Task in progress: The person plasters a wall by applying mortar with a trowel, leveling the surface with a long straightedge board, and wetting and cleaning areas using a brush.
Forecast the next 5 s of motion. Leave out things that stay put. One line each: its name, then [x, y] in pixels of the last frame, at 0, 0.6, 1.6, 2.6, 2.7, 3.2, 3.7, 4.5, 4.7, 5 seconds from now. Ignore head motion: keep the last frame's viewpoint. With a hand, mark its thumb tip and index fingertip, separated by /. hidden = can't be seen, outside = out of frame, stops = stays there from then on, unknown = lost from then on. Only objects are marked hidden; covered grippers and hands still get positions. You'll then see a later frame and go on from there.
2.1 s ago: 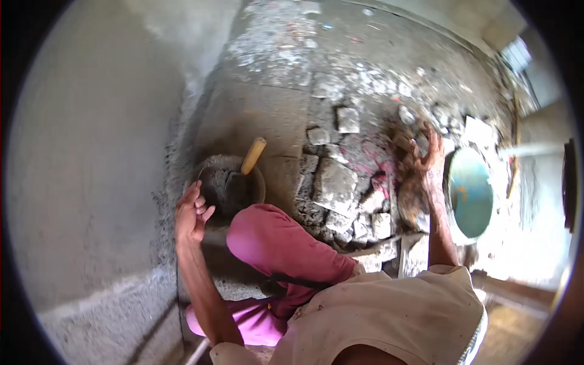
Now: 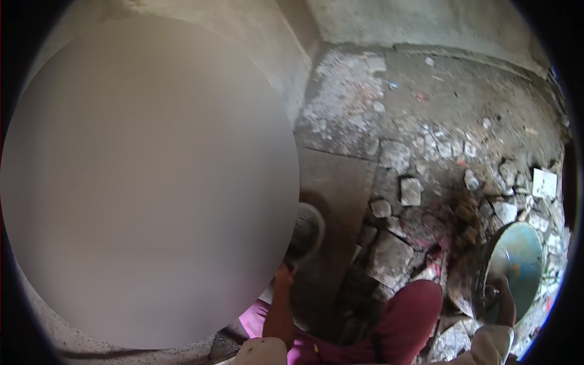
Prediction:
round mortar basin: [306, 233] [297, 234] [293, 235] [296, 233] [304, 233] [322, 265] [325, 267] [326, 266] [320, 266] [321, 262]
trowel with wooden handle: [292, 216] [292, 216] [292, 216] [292, 216] [292, 216] [334, 254] [338, 261] [343, 252] [343, 249] [342, 243]
clear plastic cup: [491, 294] [519, 259] [315, 175] hidden hidden hidden hidden hidden hidden hidden
left hand: [275, 259]/[281, 253] [275, 253]/[273, 255] [309, 214]/[312, 212] [275, 252]/[277, 251] [280, 255]/[281, 253] [287, 269]/[290, 268] [291, 262]/[292, 258] [289, 270]/[294, 265] [275, 276]/[281, 271] [281, 269]/[285, 264]
right hand: [465, 273]/[471, 262] [522, 250]/[519, 246] [323, 170]/[334, 156] [531, 254]/[545, 242] [513, 258]/[525, 238] [356, 257]/[338, 246] [350, 264]/[345, 251] [345, 257]/[342, 252] [347, 267]/[345, 263] [350, 253]/[346, 249]

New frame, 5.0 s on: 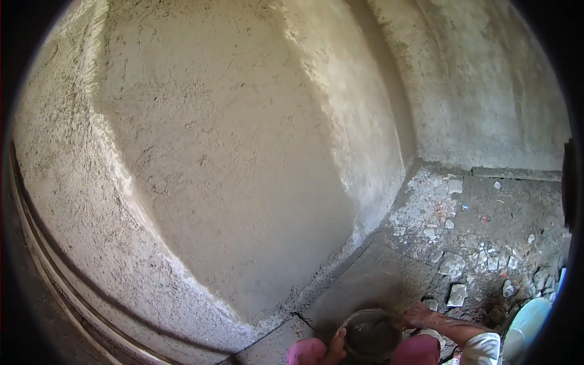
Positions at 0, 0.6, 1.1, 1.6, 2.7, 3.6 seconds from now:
round mortar basin: [371, 335] [373, 336] [367, 339] [370, 336] [370, 337] [347, 332]
trowel with wooden handle: [397, 322] [387, 340] [380, 351] [388, 343] [392, 340] [365, 324]
left hand: [337, 329]/[340, 328] [347, 330]/[347, 329] [342, 334]/[344, 331] [342, 333]/[342, 333] [343, 332]/[345, 330] [213, 324]/[193, 310]
right hand: [401, 330]/[397, 327] [408, 341]/[402, 333] [388, 359]/[387, 349] [393, 350]/[392, 339] [398, 344]/[395, 339] [391, 290]/[392, 282]

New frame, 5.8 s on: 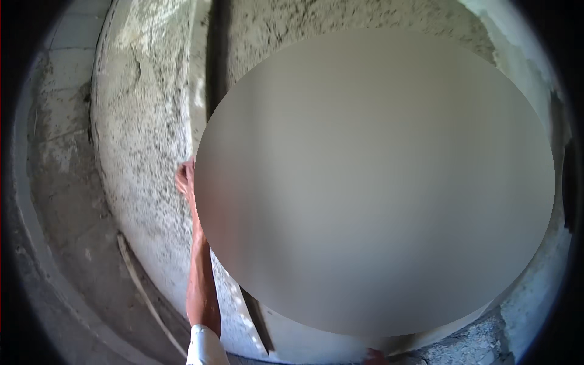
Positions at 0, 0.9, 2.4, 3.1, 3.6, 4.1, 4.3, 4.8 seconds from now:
long straightedge board: [201, 137] [238, 161] [291, 152] [328, 144] [325, 176] [321, 205] [291, 218] [285, 195]
left hand: [216, 181]/[191, 158] [255, 147]/[223, 132] [322, 126]/[292, 102] [347, 52]/[326, 48] unknown
right hand: [366, 360]/[370, 352] [329, 331]/[327, 323] outside/[349, 361] outside outside [364, 347]/[339, 355] [367, 330]/[355, 327] [368, 312]/[359, 313]

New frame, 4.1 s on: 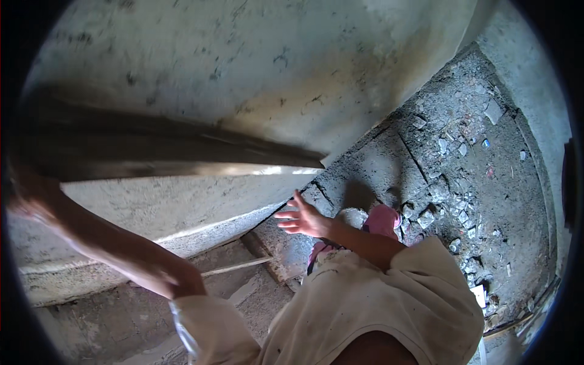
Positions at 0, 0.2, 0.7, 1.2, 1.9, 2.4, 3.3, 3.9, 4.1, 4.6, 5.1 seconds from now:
long straightedge board: [105, 151] [118, 165] [85, 163] hidden hidden hidden hidden hidden hidden hidden hidden
right hand: [297, 190]/[289, 204] [294, 157]/[276, 167] [266, 150]/[256, 160] [275, 128]/[254, 140] [310, 113]/[291, 117] [322, 88]/[300, 91] unknown

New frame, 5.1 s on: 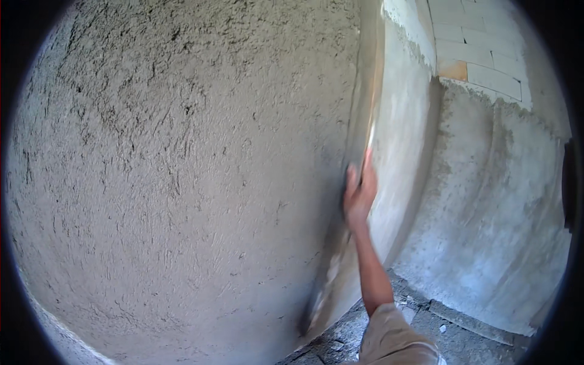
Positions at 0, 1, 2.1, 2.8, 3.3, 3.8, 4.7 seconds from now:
long straightedge board: [362, 151] [370, 125] [343, 131] [355, 157] [328, 222] [314, 244] [285, 184]
left hand: outside/[220, 363] outside outside outside outside outside outside
right hand: [353, 163]/[371, 144] [360, 90]/[379, 70] [337, 131]/[359, 107] [346, 68]/[366, 47] [321, 233]/[343, 216] [317, 205]/[345, 184] [273, 245]/[292, 222]

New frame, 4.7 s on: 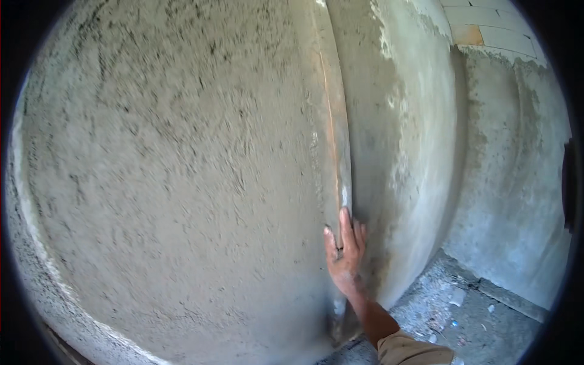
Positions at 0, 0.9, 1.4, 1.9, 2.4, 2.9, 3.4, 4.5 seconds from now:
long straightedge board: [334, 169] [357, 144] [340, 120] [298, 117] [344, 106] [199, 194] [231, 314] [286, 332]
left hand: outside outside [201, 141]/[265, 63] [313, 138]/[343, 142] [331, 92]/[352, 72] [249, 233]/[245, 193] [235, 316]/[237, 306] [118, 347]/[107, 358]
right hand: [328, 227]/[345, 202] [352, 176]/[364, 149] [350, 164]/[353, 137] [348, 218]/[349, 205] [358, 180]/[364, 155] [322, 239]/[312, 237] [318, 293]/[302, 302] [353, 289]/[367, 289]

